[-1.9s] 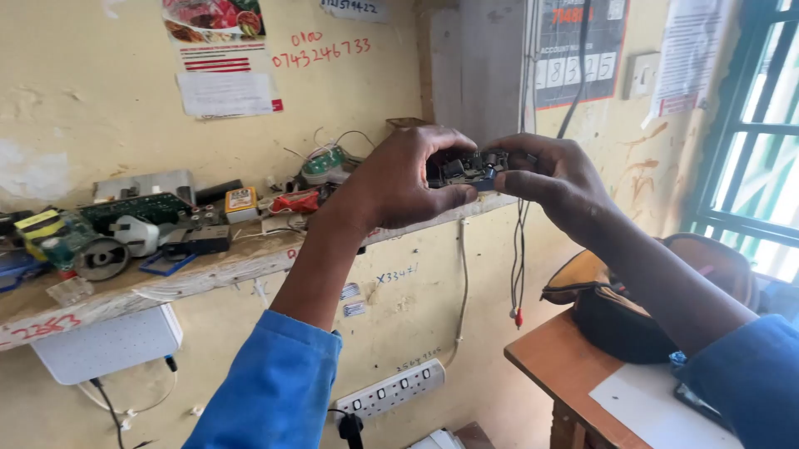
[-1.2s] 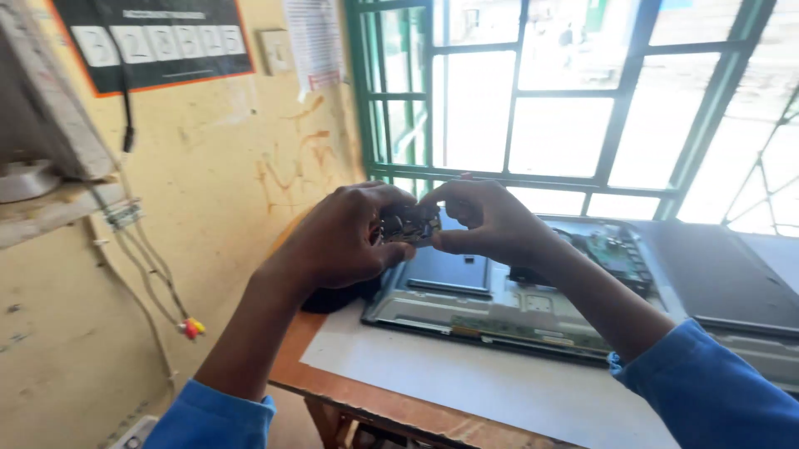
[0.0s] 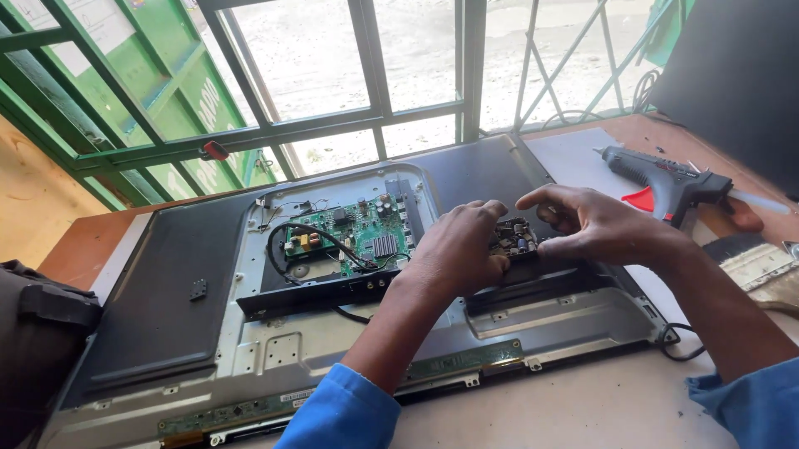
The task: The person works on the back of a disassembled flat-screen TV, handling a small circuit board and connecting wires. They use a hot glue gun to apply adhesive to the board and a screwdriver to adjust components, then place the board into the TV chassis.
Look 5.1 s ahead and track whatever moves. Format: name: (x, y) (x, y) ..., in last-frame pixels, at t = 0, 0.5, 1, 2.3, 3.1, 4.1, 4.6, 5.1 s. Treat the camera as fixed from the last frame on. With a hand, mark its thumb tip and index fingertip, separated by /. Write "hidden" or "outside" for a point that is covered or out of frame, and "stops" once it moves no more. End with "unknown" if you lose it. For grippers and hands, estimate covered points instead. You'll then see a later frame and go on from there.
tiny metal component: hidden (534, 209) (519, 215) (502, 207) (523, 202) hidden hidden hidden
left hand: (501, 266)/(505, 212) (518, 239)/(525, 216) (502, 221)/(502, 232) (497, 212)/(493, 218) (519, 202)/(525, 210) (519, 215)/(529, 209) (516, 222)/(542, 201) (517, 230)/(554, 198)
right hand: (537, 253)/(514, 210) (544, 212)/(520, 198) (531, 219)/(514, 212) (509, 204)/(504, 210) (532, 199)/(525, 211) (541, 209)/(554, 223) (547, 202)/(552, 217) (565, 216)/(548, 219)

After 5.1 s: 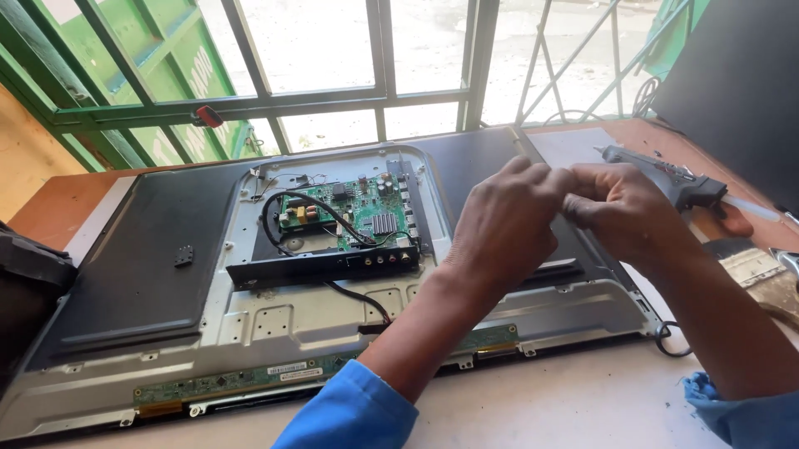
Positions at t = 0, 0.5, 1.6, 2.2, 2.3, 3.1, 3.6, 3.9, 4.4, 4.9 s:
tiny metal component: hidden hidden (555, 193) (548, 202) (551, 201) (570, 195) (557, 194) (526, 212) (475, 242) (423, 273)
left hand: (524, 218)/(563, 187) (522, 214)/(564, 192) (545, 187)/(544, 198) (543, 200)/(542, 216) (525, 214)/(527, 213) (566, 188)/(570, 211) (555, 189)/(560, 200) (537, 193)/(541, 205) (411, 266)/(396, 257) (382, 252)/(384, 258)
right hand: (571, 208)/(553, 210) (568, 205)/(556, 215) (575, 191)/(562, 200) (559, 204)/(563, 215) (550, 214)/(548, 218) (613, 180)/(600, 167) (568, 203)/(553, 196) (548, 206)/(537, 199) (441, 280)/(434, 270) (425, 281)/(423, 269)

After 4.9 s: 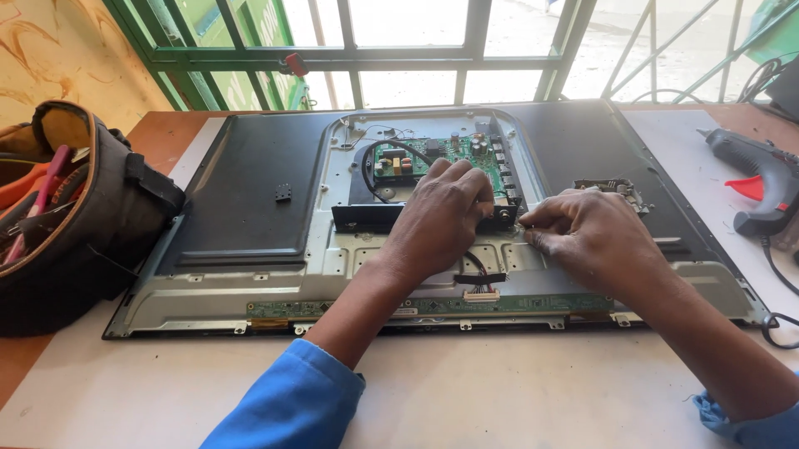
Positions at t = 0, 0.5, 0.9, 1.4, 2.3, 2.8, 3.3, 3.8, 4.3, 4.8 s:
left hand: (483, 202)/(483, 209) (481, 201)/(483, 205) (484, 201)/(483, 206) (479, 200)/(484, 205) (482, 203)/(481, 209) (488, 203)/(482, 212) (488, 208)/(482, 211) (487, 209)/(480, 214) (484, 206)/(478, 215) (487, 208)/(488, 186)
right hand: (524, 236)/(519, 226) (518, 238)/(517, 225) (518, 234)/(517, 224) (516, 235)/(519, 214) (512, 236)/(523, 213) (514, 234)/(522, 212) (518, 229)/(524, 213) (516, 221)/(509, 209) (515, 222)/(510, 211) (516, 233)/(511, 206)

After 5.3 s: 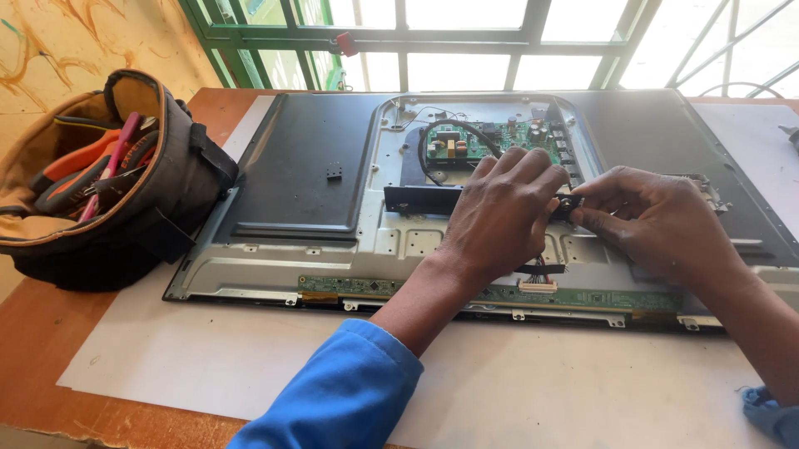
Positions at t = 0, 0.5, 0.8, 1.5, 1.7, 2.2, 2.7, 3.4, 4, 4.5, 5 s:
small open metal box with circuit parts: (703, 193) (703, 193) (705, 195) (709, 197) (688, 201) (674, 199) (699, 192) stops
thin piece of wire: hidden hidden hidden hidden hidden hidden (692, 162) (588, 134) hidden hidden hidden
left hand: (544, 202)/(554, 192) (546, 201)/(554, 189) (543, 197)/(556, 184) (655, 194)/(661, 203) (647, 194)/(656, 199) (644, 193)/(662, 194) (688, 165)/(687, 158) (589, 135)/(589, 124) (661, 172)/(680, 156) (654, 164)/(664, 153) (669, 180)/(678, 167)
right hand: (574, 222)/(573, 202) (573, 221)/(573, 201) (623, 180)/(614, 175) (710, 185)/(694, 189) (692, 198)/(673, 196) (685, 204)/(676, 205) (703, 166)/(694, 167) (611, 146)/(598, 136) (711, 153)/(702, 148) (687, 184)/(690, 186) (693, 172)/(694, 174)

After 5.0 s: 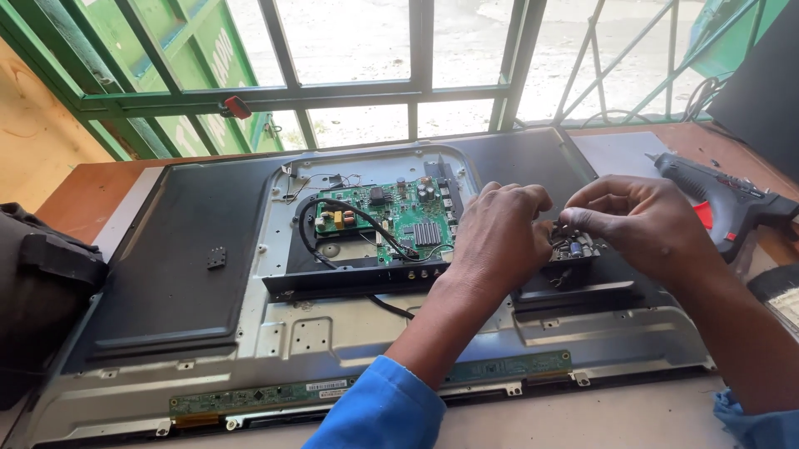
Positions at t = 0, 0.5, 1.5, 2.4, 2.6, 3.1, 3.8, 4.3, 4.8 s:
orange-handled cutting pliers: outside outside outside outside outside outside (463, 124) (681, 181) (643, 189)
thin piece of wire: hidden (571, 213) hidden hidden hidden hidden hidden (590, 129) (578, 134)
left hand: (545, 226)/(552, 211) (536, 223)/(551, 217) (286, 205)/(297, 219) outside outside outside (426, 73)/(447, 75) (585, 144)/(591, 134) (585, 148)/(589, 136)
right hand: (564, 217)/(566, 217) (578, 278)/(562, 282) (335, 187)/(333, 177) outside outside outside (464, 145)/(467, 143) (693, 199)/(667, 190) (615, 231)/(648, 216)

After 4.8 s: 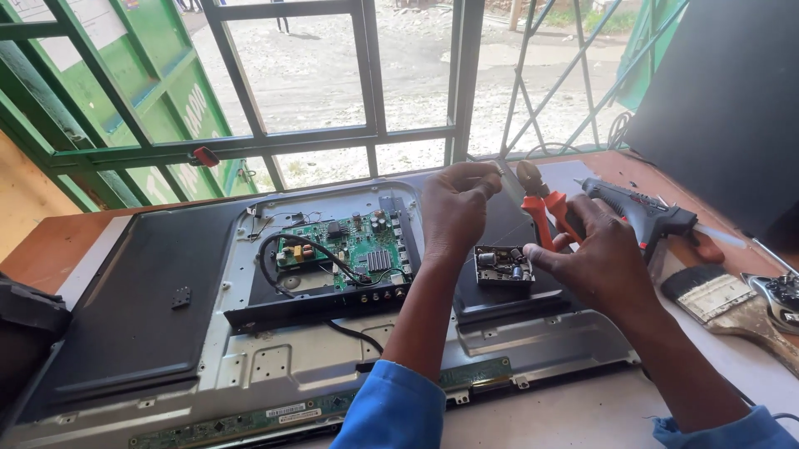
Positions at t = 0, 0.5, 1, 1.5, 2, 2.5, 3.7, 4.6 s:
orange-handled cutting pliers: (543, 210) (530, 211) (529, 211) (540, 215) (557, 218) (561, 216) (572, 207) (516, 223)
thin piece of wire: (489, 166) (492, 166) (482, 167) (498, 172) hidden hidden (505, 175) hidden
left hand: (496, 177)/(499, 168) (494, 172)/(495, 165) (496, 178)/(501, 175) (505, 182)/(510, 178) (520, 176)/(528, 169) (526, 184)/(532, 176) (521, 199)/(530, 184) (495, 211)/(506, 202)
right hand: (531, 248)/(558, 233) (519, 220)/(526, 233) (525, 223)/(521, 224) (532, 238)/(552, 240) (545, 243)/(546, 246) (552, 239)/(552, 238) (563, 228)/(561, 236) (512, 238)/(515, 229)

